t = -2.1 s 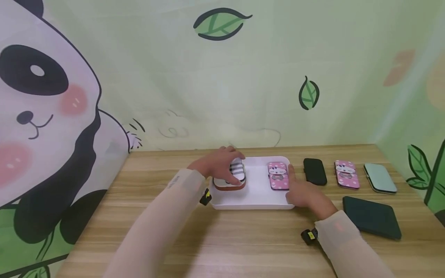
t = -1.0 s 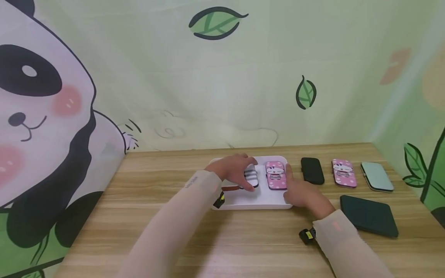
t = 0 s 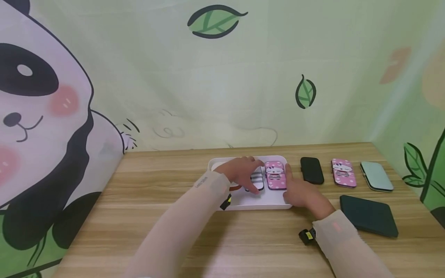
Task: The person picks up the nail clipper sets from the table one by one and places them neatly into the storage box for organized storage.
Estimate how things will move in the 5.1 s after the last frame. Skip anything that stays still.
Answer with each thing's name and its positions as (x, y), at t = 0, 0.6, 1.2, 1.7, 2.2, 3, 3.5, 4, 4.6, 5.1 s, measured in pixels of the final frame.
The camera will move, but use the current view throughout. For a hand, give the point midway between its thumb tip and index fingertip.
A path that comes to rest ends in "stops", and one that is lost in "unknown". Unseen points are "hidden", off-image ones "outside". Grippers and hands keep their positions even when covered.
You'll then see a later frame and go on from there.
left hand: (257, 176) (257, 176) (254, 180) (254, 179) (255, 178) (252, 175) (244, 175) (235, 173) (229, 167) (224, 165)

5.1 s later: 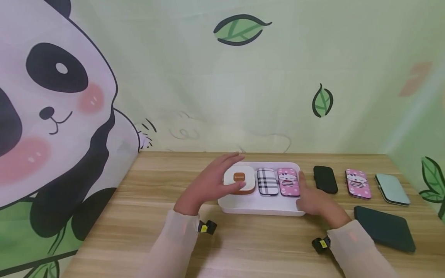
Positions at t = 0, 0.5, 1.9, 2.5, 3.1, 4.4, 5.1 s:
left hand: (240, 168) (232, 167) (236, 170) (237, 185) (233, 176) (223, 168) (222, 177)
right hand: (290, 182) (290, 181) (287, 158) (299, 183) (300, 182) unknown

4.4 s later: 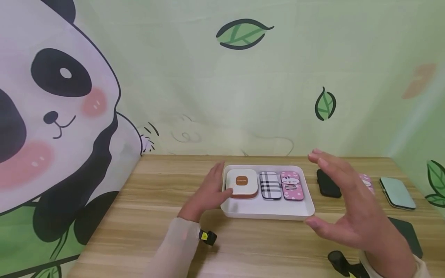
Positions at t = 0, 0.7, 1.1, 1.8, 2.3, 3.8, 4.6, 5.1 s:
large dark green nail clipper case: (406, 235) (406, 235) (406, 235) (406, 235) (406, 235) (383, 231) (357, 209) (331, 192)
left hand: (225, 172) (224, 180) stops

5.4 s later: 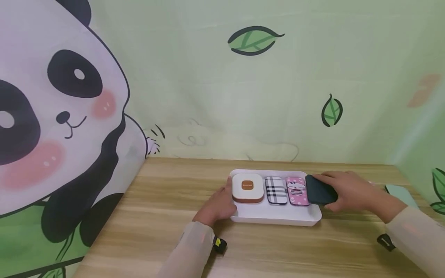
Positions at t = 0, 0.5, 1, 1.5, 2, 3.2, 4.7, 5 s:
large dark green nail clipper case: (328, 191) (296, 187) (276, 183) (264, 182) (255, 184) (249, 182) stops
right hand: (307, 188) (280, 184) (263, 181) (251, 180) (243, 182) (236, 182) (282, 162) (302, 167)

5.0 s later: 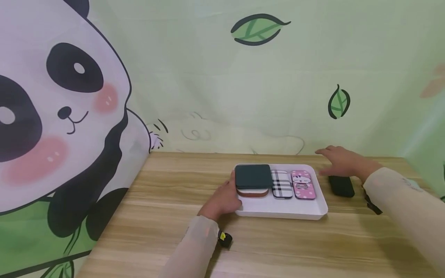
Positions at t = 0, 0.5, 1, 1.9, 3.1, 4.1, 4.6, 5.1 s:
small black nail clipper case: (341, 185) (341, 185) (340, 183) (341, 181) (317, 172) (302, 184) stops
right hand: (307, 161) (320, 177) (320, 181) (321, 178) (297, 169) (285, 181) stops

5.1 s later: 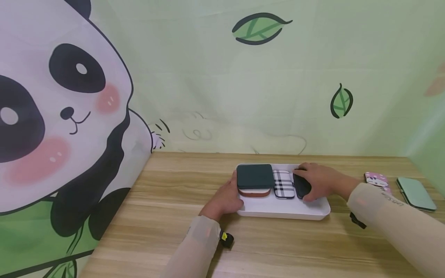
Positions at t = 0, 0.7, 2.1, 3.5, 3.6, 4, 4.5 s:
pink cartoon nail clipper case: (378, 182) (378, 182) (378, 182) (378, 188) (378, 188) (378, 189) (364, 177)
right hand: (288, 182) (288, 182) (296, 175) (356, 185) (356, 185) (354, 184) (341, 173)

